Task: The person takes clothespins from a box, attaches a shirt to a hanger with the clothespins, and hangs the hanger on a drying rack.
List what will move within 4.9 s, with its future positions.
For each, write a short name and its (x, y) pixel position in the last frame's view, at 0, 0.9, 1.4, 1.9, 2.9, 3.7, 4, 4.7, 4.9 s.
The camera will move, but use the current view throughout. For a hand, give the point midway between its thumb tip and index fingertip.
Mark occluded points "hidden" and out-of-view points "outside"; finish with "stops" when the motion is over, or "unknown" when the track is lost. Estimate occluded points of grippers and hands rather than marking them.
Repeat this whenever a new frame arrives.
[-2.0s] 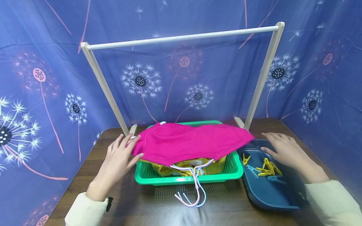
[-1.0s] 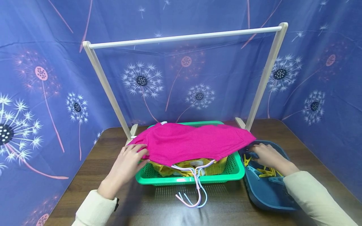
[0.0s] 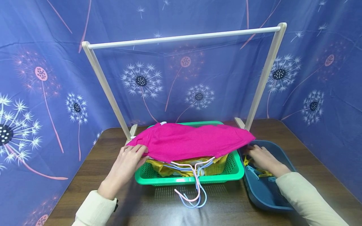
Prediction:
pink T-shirt on pink hanger: (191, 141) (191, 135) (191, 133) (192, 131) (191, 129) stops
yellow clothespin: (247, 161) (249, 159) (254, 155) (259, 147) (248, 117) (230, 116) (231, 116) (227, 117) (227, 117)
left hand: (149, 157) (147, 146) (147, 141) (147, 135) (147, 131) stops
right hand: (251, 159) (256, 160) (260, 156) (265, 148) (256, 118) (240, 116) (240, 116) (234, 116) (234, 116)

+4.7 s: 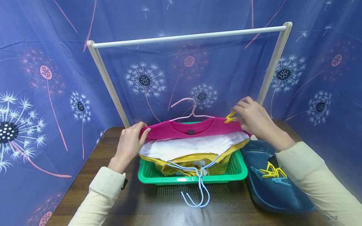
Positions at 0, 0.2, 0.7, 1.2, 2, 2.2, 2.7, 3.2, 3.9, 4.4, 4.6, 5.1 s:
light blue clothespin: (257, 173) (257, 173) (257, 173) (257, 173) (257, 173) (257, 173) (257, 173) (257, 173) (255, 167) stops
left hand: (150, 129) (149, 128) (145, 129) (143, 129) stops
right hand: (238, 116) (238, 116) (246, 114) (264, 125) (263, 154) (261, 160) (259, 172) (259, 173) (263, 175) (265, 175) (264, 172) (260, 170)

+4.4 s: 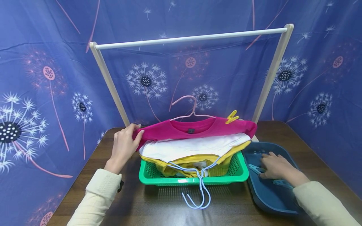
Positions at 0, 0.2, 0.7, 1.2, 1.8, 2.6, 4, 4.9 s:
light blue clothespin: (255, 169) (255, 168) (254, 168) (254, 166) (258, 161) (267, 149) (252, 138) (214, 138)
right hand: (266, 176) (265, 174) (261, 171) (259, 167) (264, 163) (271, 152) (255, 139) (215, 140)

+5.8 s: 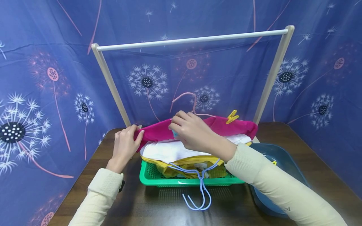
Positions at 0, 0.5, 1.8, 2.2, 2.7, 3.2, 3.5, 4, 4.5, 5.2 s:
pink T-shirt on pink hanger: (212, 127) (206, 126) (203, 125) (203, 125) (207, 125) (180, 130) (193, 130) stops
light blue clothespin: (175, 133) (162, 126) hidden hidden (158, 121) stops
right hand: (178, 131) (165, 123) (158, 120) (158, 120) (163, 121) (186, 126) (207, 120) (237, 115) (246, 122) (246, 123)

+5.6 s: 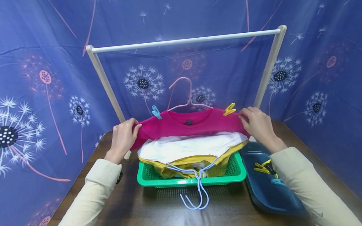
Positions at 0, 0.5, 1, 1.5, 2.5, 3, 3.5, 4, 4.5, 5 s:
pink T-shirt on pink hanger: (191, 124) (192, 114) (194, 109) (199, 104) (208, 102) (208, 104) (211, 105) stops
yellow clothespin: (230, 109) (234, 99) (237, 88) (244, 79) (254, 77) (252, 80) (250, 84) stops
light blue clothespin: (157, 112) (159, 97) (162, 84) (167, 73) (178, 67) (178, 70) (181, 70) stops
left hand: (141, 125) (142, 109) (144, 97) (148, 86) (158, 78) (159, 84) (160, 89) (157, 104) (155, 121) (154, 143)
right hand: (244, 116) (249, 106) (253, 96) (260, 88) (272, 86) (271, 89) (268, 92) (270, 94) (284, 103) (289, 125)

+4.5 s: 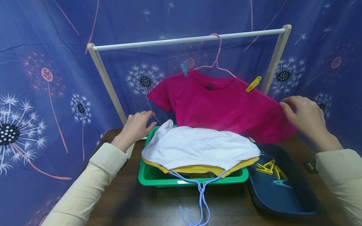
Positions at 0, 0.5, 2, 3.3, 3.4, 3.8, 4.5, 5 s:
yellow clothespin: (264, 169) (264, 169) (264, 169) (261, 167) (261, 167) (262, 166) (267, 162) (268, 159)
left hand: (158, 120) (157, 142) (155, 165) (153, 163) (153, 162) (153, 161) (152, 158) (153, 154)
right hand: (289, 103) (294, 125) (264, 164) (262, 170) (262, 170) (265, 171) (268, 165) (271, 162)

